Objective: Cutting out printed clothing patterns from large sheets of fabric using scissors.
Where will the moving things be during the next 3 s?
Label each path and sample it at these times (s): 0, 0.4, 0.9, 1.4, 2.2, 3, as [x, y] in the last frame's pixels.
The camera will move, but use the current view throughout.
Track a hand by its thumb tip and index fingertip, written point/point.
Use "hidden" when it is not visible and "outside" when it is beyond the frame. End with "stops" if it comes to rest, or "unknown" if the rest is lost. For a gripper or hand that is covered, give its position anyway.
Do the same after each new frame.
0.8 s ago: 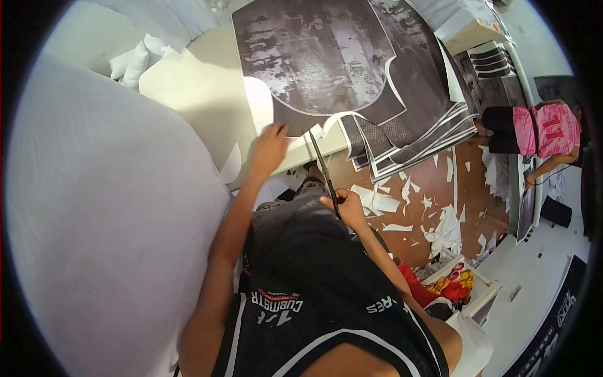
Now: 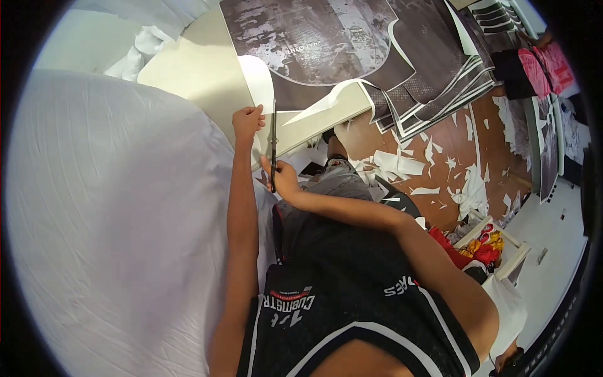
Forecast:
large black scissors: [274, 148] [276, 144] [282, 138] [283, 112] [297, 73] [355, 54]
left hand: [262, 104]/[262, 111] [262, 102]/[251, 97] [266, 103]/[257, 87] [266, 106]/[256, 90] [279, 103]/[268, 86] [316, 109]/[307, 94]
right hand: [262, 157]/[270, 175] [264, 154]/[274, 171] [272, 148]/[286, 163] [276, 124]/[293, 136] [296, 85]/[314, 82] [364, 73]/[378, 78]

